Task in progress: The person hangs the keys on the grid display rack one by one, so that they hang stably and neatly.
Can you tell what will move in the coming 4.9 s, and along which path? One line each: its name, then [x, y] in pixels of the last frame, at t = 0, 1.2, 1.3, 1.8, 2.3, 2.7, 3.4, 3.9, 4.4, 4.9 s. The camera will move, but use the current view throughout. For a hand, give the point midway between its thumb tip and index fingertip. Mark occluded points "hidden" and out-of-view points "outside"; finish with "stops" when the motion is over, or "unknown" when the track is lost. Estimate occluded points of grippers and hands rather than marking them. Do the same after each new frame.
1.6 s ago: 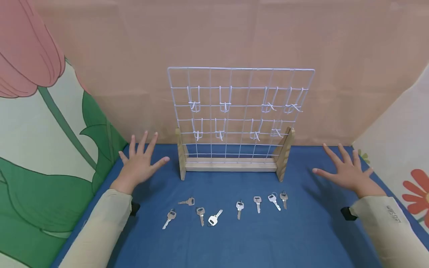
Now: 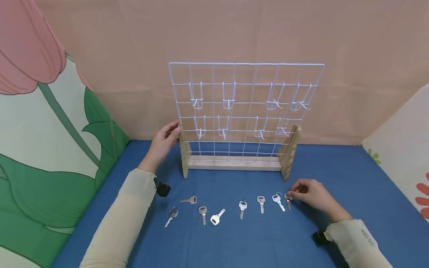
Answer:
dull metal key: [289, 199] [288, 178] [289, 173] [293, 152] [303, 126] [305, 121] [301, 117] [296, 113] stops
right hand: [286, 193] [288, 174] [288, 170] [293, 146] [309, 117] [308, 111] [304, 106] [299, 103] [292, 140] [273, 183]

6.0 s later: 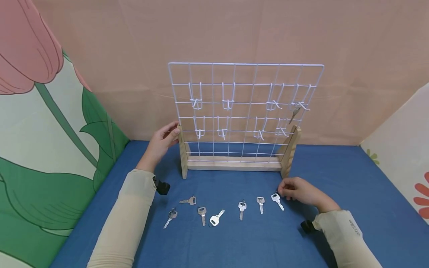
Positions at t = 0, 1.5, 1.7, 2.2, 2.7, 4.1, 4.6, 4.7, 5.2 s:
silver key with ring: [278, 200] [286, 142] [283, 141] [277, 138] stops
square-headed silver key: [261, 203] [261, 203] [261, 203] [261, 203] [261, 203] [260, 203] [259, 205] [259, 203] [257, 182]
right hand: [276, 193] [287, 139] [284, 136] [281, 133] [281, 142] [259, 203] [259, 197] [258, 194] [257, 176]

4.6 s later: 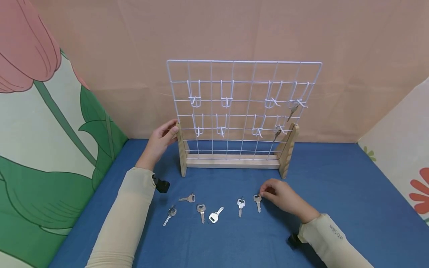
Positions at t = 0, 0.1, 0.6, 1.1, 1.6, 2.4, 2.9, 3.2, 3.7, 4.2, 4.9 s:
square-headed silver key: [258, 202] [258, 200] [255, 180] [268, 139] [275, 122] [267, 113] [269, 109] stops
silver key with ring: [241, 206] [241, 206] [241, 206] [241, 206] [241, 206] [241, 206] [241, 206] [241, 206] [241, 206] [241, 206] [242, 192]
right hand: [258, 194] [257, 191] [256, 173] [270, 132] [278, 109] [270, 103] [258, 135] [244, 174] [241, 195] [239, 198] [242, 189]

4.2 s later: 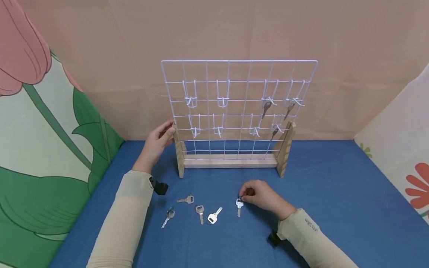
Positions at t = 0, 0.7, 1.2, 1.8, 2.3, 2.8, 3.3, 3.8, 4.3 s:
silver key with ring: [239, 206] [240, 192] [249, 165] [259, 143] [254, 142] [254, 140] [253, 135] stops
right hand: [238, 198] [241, 188] [247, 162] [259, 138] [254, 135] [254, 135] [224, 169] [205, 217] [206, 224]

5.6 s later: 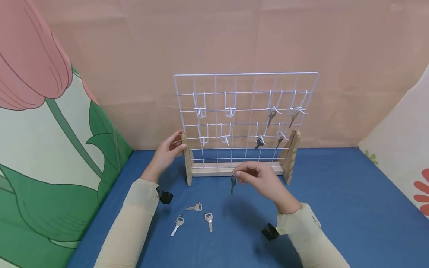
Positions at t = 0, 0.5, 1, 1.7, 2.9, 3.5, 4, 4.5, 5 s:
shiny broad silver key: [233, 183] [237, 135] [231, 122] [230, 117] stops
square-headed metal key: [209, 220] [209, 220] [209, 220] [209, 220] [209, 223] [209, 222] [206, 203] [218, 178] [227, 156]
right hand: [231, 174] [236, 126] [230, 113] [234, 123] [203, 217] [202, 216] [206, 196] [217, 170] [226, 148]

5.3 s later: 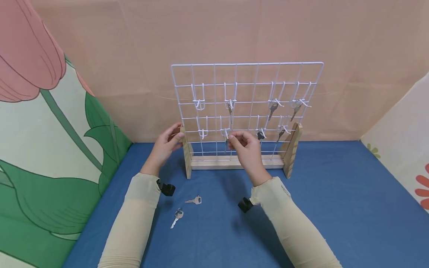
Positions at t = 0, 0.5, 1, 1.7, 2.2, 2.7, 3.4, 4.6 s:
square-headed metal key: [195, 200] [195, 200] [195, 200] [194, 200] [195, 199] [200, 196] [205, 160] [198, 115]
right hand: [226, 136] [226, 136] [214, 165] [197, 199] [198, 195] [203, 190] [204, 155] [195, 107]

